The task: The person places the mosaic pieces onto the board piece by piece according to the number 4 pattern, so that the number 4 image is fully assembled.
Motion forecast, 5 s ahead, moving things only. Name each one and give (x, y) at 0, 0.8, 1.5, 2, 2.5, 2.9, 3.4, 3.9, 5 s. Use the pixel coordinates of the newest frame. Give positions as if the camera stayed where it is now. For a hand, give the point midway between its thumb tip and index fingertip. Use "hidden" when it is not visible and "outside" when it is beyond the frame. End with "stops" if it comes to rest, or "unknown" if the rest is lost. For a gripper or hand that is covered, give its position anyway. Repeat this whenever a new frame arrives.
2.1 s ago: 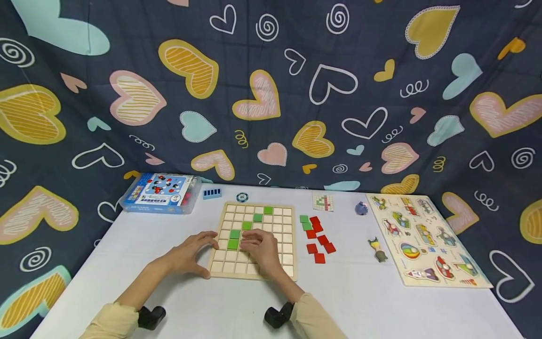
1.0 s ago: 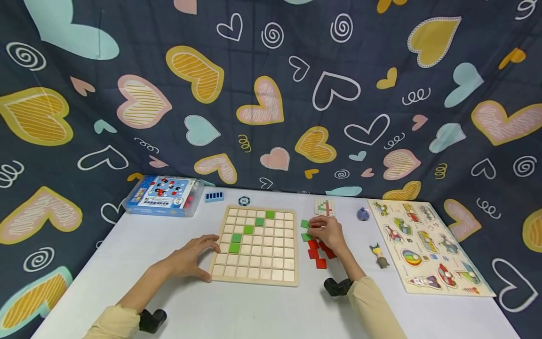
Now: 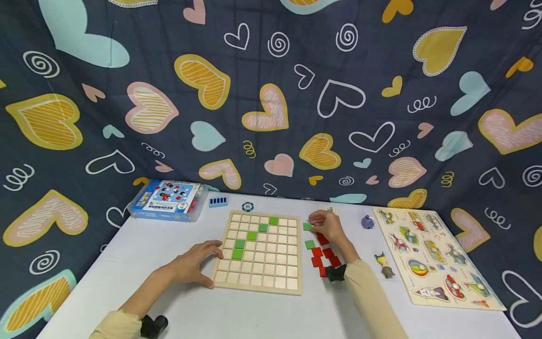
green square mosaic tile: (307, 226) (308, 228) (302, 244) (280, 253) (256, 254) (251, 255) stops
right hand: (307, 224) (307, 227) (300, 242) (278, 253) (255, 252) (250, 253) (250, 253) (251, 251) (311, 239)

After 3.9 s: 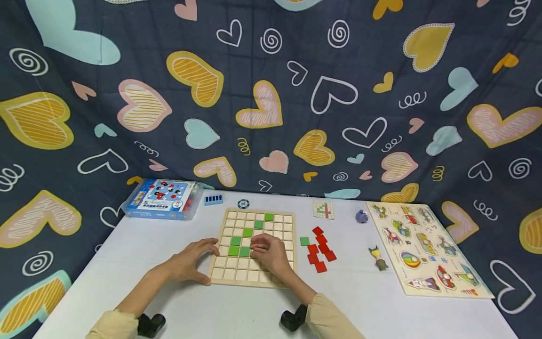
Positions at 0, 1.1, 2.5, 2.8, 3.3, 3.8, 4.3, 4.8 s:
green square mosaic tile: (304, 241) (304, 241) (301, 237) (301, 234) (283, 243) (261, 252) (255, 252) (255, 252)
right hand: (247, 248) (306, 235) (302, 237) (301, 235) (284, 244) (261, 252) (256, 251) (257, 251)

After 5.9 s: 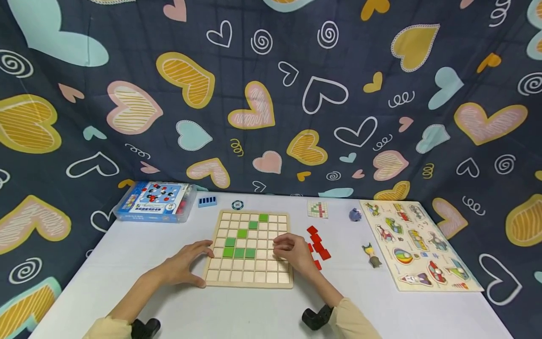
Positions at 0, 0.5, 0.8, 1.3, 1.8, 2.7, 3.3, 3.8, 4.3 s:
red square mosaic tile: (324, 254) (324, 254) (324, 254) (323, 255) (325, 252) (282, 229) (267, 225) (264, 225) (262, 225)
right hand: (272, 247) (310, 241) (327, 248) (324, 255) (327, 251) (282, 230) (268, 225) stops

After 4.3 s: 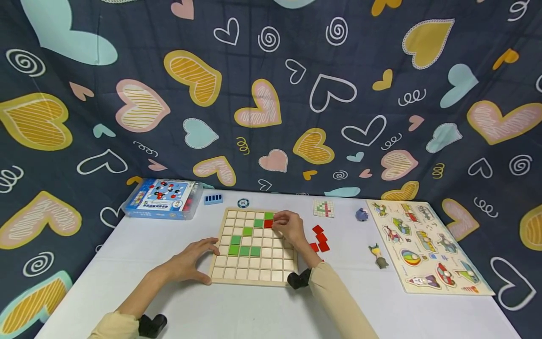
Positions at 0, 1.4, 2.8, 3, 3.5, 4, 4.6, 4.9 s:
red square mosaic tile: (318, 229) (318, 229) (301, 227) (292, 228) (277, 231) (271, 231) stops
right hand: (270, 222) (317, 227) (301, 228) (292, 229) (276, 230) (271, 231) (273, 230) (300, 231)

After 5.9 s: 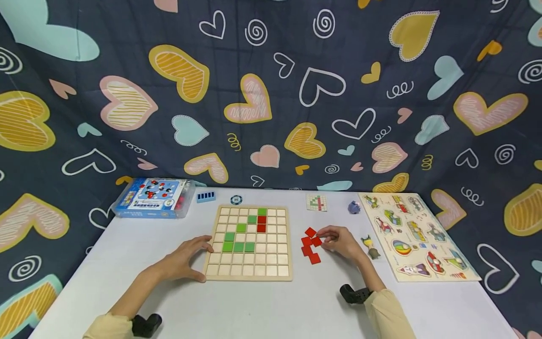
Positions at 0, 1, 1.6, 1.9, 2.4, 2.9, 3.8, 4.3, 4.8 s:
red square mosaic tile: (317, 241) (292, 237) (270, 237) (267, 237) (260, 237) stops
right hand: (317, 240) (292, 238) (270, 236) (266, 236) (262, 235) (300, 226) (309, 228) (313, 228) (309, 231)

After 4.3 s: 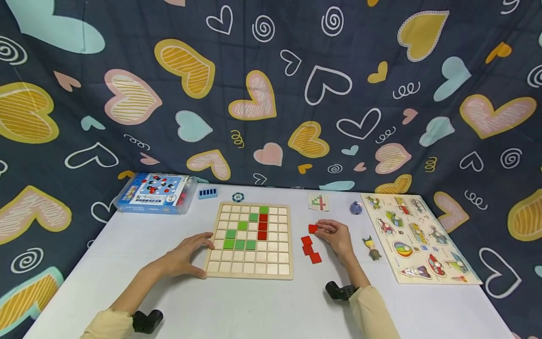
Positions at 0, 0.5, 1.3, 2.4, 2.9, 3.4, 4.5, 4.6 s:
red square mosaic tile: (313, 228) (310, 231) (290, 238) (265, 245) stops
right hand: (314, 227) (311, 230) (290, 236) (263, 243) (262, 243) (269, 242) (296, 241) (302, 241)

